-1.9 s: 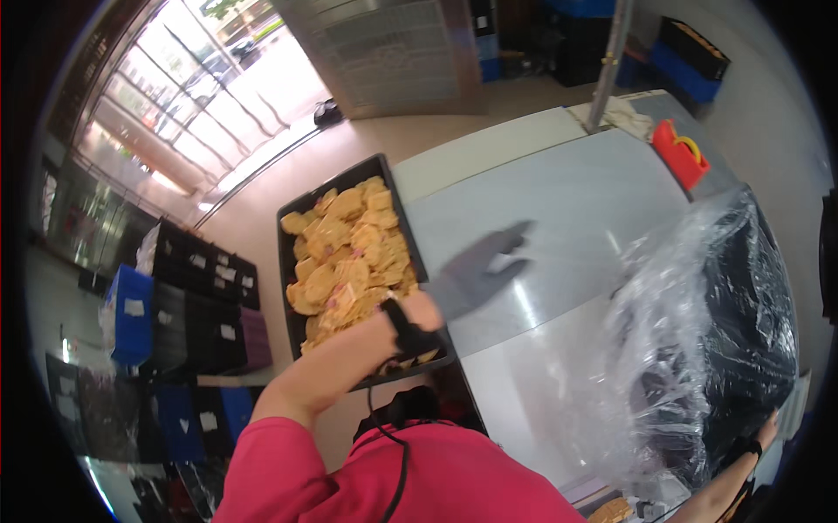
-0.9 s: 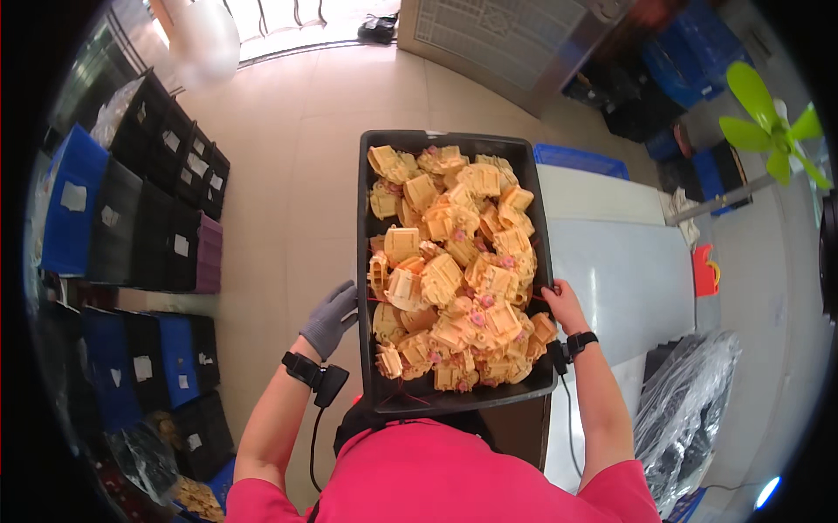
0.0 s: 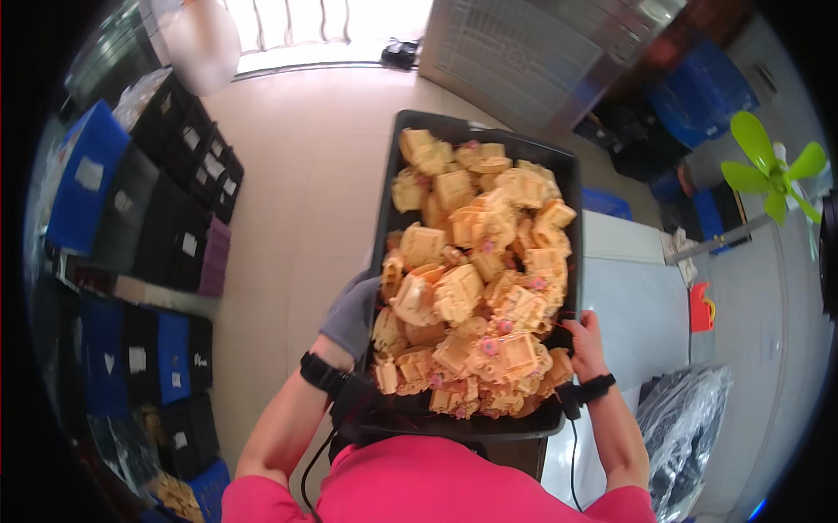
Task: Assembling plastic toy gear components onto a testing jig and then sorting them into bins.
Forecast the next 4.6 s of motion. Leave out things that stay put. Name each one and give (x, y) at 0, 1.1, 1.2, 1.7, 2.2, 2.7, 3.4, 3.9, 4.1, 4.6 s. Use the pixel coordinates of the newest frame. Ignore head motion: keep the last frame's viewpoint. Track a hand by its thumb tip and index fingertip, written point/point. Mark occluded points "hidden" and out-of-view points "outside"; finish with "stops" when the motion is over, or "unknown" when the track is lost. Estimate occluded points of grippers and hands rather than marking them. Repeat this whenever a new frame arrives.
black tray heaped with tan plastic parts: (474, 275) (489, 296) (476, 280) stops
tan plastic toy gearbox: hidden (495, 293) (495, 301) (396, 301) (286, 301) (272, 322) (274, 324) (277, 308) (277, 302) (273, 299)
tan plastic toy gearbox: hidden hidden hidden (416, 276) (463, 279) (224, 309) (252, 309) (269, 287) (264, 275) (248, 273)
tan plastic toy gearbox: hidden hidden hidden hidden hidden hidden (385, 223) (434, 231) (443, 240) (262, 263)
left hand: (377, 282)/(389, 270) (354, 268)/(370, 254) (315, 272)/(333, 261) (332, 288)/(359, 296) (261, 252)/(282, 265) (247, 272)/(270, 287) (271, 281)/(287, 296) (272, 260)/(292, 271) (264, 251)/(283, 259) (250, 246)/(273, 252)
right hand: (564, 321)/(572, 315) (568, 326)/(591, 307) (486, 307)/(505, 274) (361, 329)/(370, 310) (464, 297)/(499, 259) (238, 326)/(248, 311) (266, 318)/(276, 297) (435, 257)/(453, 243) (445, 272)/(461, 260) (309, 254)/(319, 249)

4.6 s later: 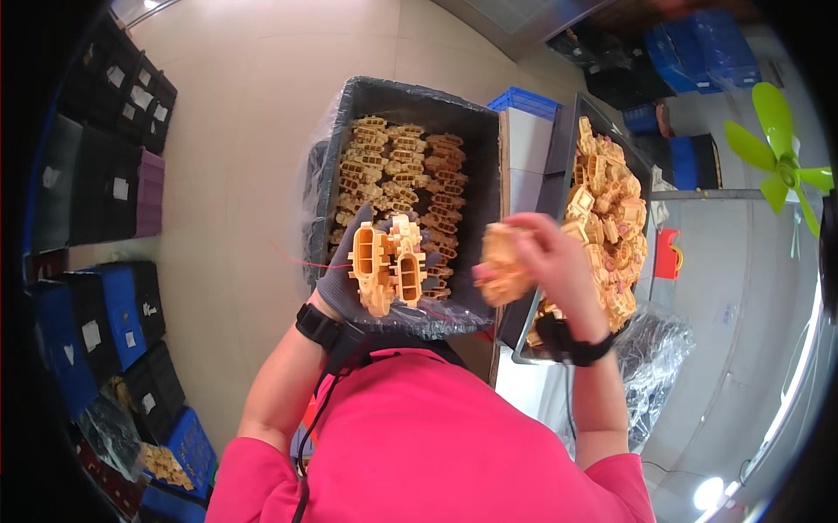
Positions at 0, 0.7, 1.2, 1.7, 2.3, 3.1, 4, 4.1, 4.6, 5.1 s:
tan plastic toy gearbox: (371, 267) (355, 280) (356, 274) (338, 277) (339, 287) (339, 280) (373, 282) (378, 262) (405, 245) (420, 299)
tan plastic toy gearbox: (407, 261) (391, 279) (398, 268) (376, 272) (374, 286) (373, 280) (396, 279) (400, 259) (417, 233) (422, 283)
tan plastic toy gearbox: (504, 264) (421, 287) (432, 271) (409, 276) (406, 291) (402, 279) (412, 279) (414, 261) (425, 228) (425, 272)
tan plastic toy gearbox: (579, 205) (579, 205) (581, 213) (569, 243) (500, 269) (429, 279) (426, 274) (426, 258) (433, 219) (421, 260)
left hand: (364, 208)/(413, 217) (347, 230)/(401, 241) (350, 219)/(408, 221) (346, 241)/(380, 235) (340, 251)/(382, 238) (331, 229)/(391, 230) (348, 236)/(380, 255) (359, 216)/(389, 239) (378, 210)/(389, 226) (395, 277)/(414, 280)
right hand: (521, 235)/(515, 223) (427, 239)/(426, 241) (559, 243)/(569, 233) (577, 259)/(585, 232) (516, 284)/(519, 244) (458, 311)/(464, 298) (409, 253)/(399, 254) (409, 236)/(397, 247) (419, 206)/(410, 213) (411, 264)/(413, 265)

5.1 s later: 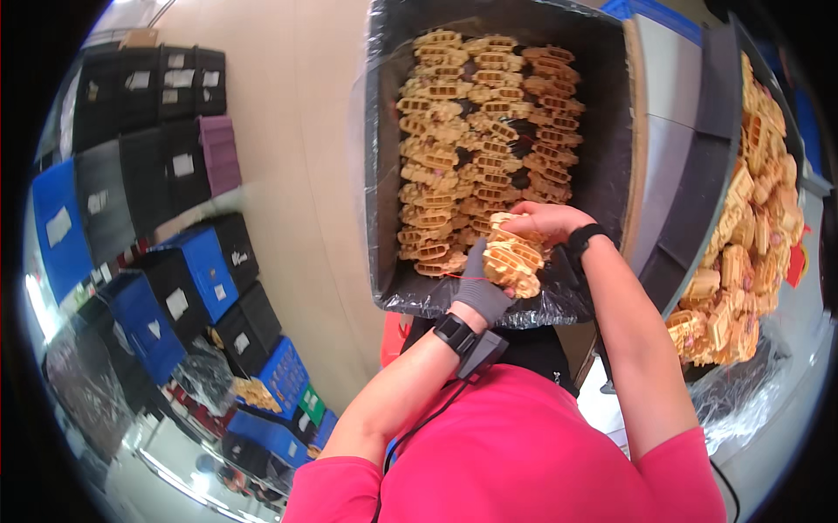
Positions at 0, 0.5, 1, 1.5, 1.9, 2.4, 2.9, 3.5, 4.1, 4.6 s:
tan plastic toy gearbox: (511, 272) (499, 267) (486, 267) stops
tan plastic toy gearbox: (515, 254) (502, 252) (484, 252) stops
tan plastic toy gearbox: (520, 239) (510, 237) (486, 236) (479, 237) stops
tan plastic toy gearbox: (515, 225) (500, 220) (486, 217) (479, 219) (478, 219) (474, 210) (477, 215) (477, 217) (483, 208) (489, 209)
left hand: (483, 241)/(509, 241) (477, 244)/(492, 240) (473, 254)/(468, 241) (480, 273)/(458, 248) (466, 274)/(453, 246) (462, 265)/(449, 234) (453, 257)/(442, 229) (453, 261)/(442, 234) stops
right hand: (502, 228)/(509, 220) (490, 227)/(500, 208) (477, 234)/(487, 201) (475, 240)/(483, 206) (469, 243)/(478, 202) (464, 237)/(476, 198) (492, 226)/(478, 212) (489, 217)/(482, 209) (485, 207)/(486, 202) (484, 217)/(481, 208)

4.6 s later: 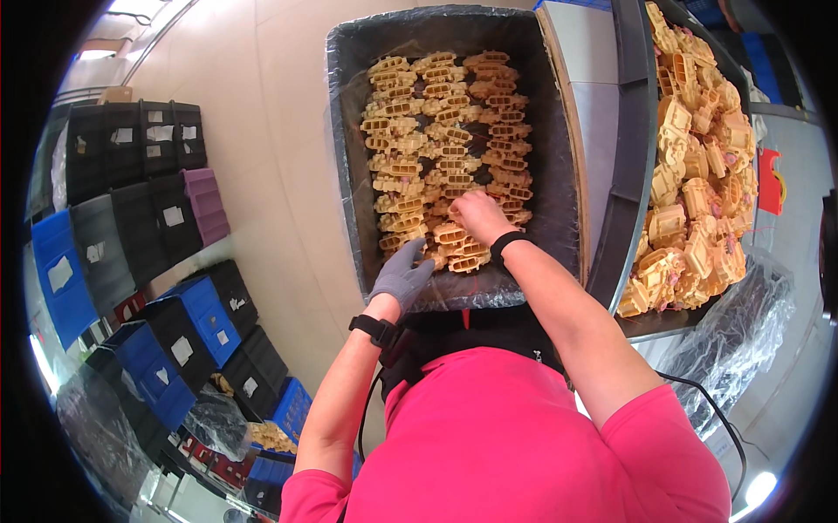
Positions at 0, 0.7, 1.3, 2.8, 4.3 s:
tan plastic toy gearbox: (461, 209) (473, 207) (497, 229) hidden hidden
tan plastic toy gearbox: hidden hidden (700, 207) (428, 277) (392, 275)
tan plastic toy gearbox: hidden hidden hidden (568, 288) (440, 270)
left hand: (431, 262)/(420, 241) (436, 262)/(425, 238) (435, 195)/(442, 167) (393, 234)/(452, 224) (353, 260)/(421, 233)
right hand: (457, 217)/(454, 210) (465, 217)/(465, 199) (689, 264)/(700, 226) (578, 323)/(600, 274) (739, 242)/(740, 220)

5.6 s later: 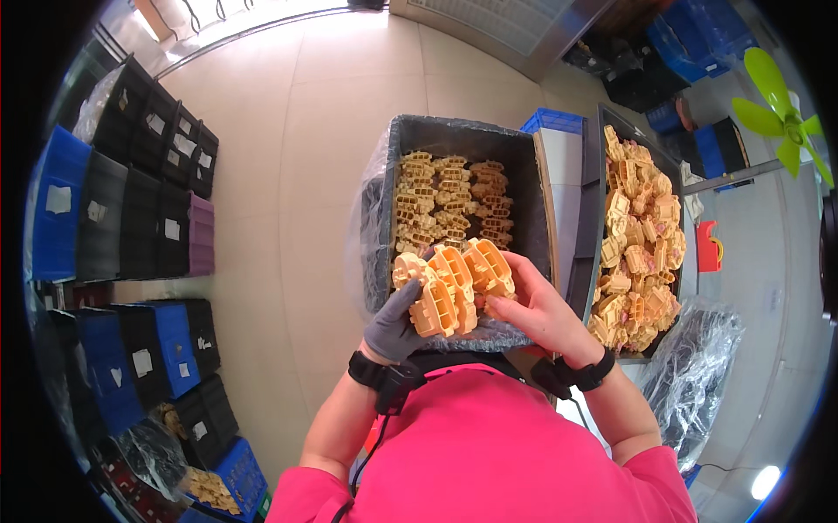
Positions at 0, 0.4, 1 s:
tan plastic toy gearbox: (424, 295) (460, 307) (505, 320)
tan plastic toy gearbox: (453, 284) (468, 276) (507, 293)
tan plastic toy gearbox: (488, 272) (526, 296) (534, 286)
left hand: (409, 277)/(440, 259) (435, 280)/(474, 272) (472, 299)/(494, 283)
right hand: (491, 298)/(490, 255) (552, 317)/(536, 283) (537, 299)/(523, 262)

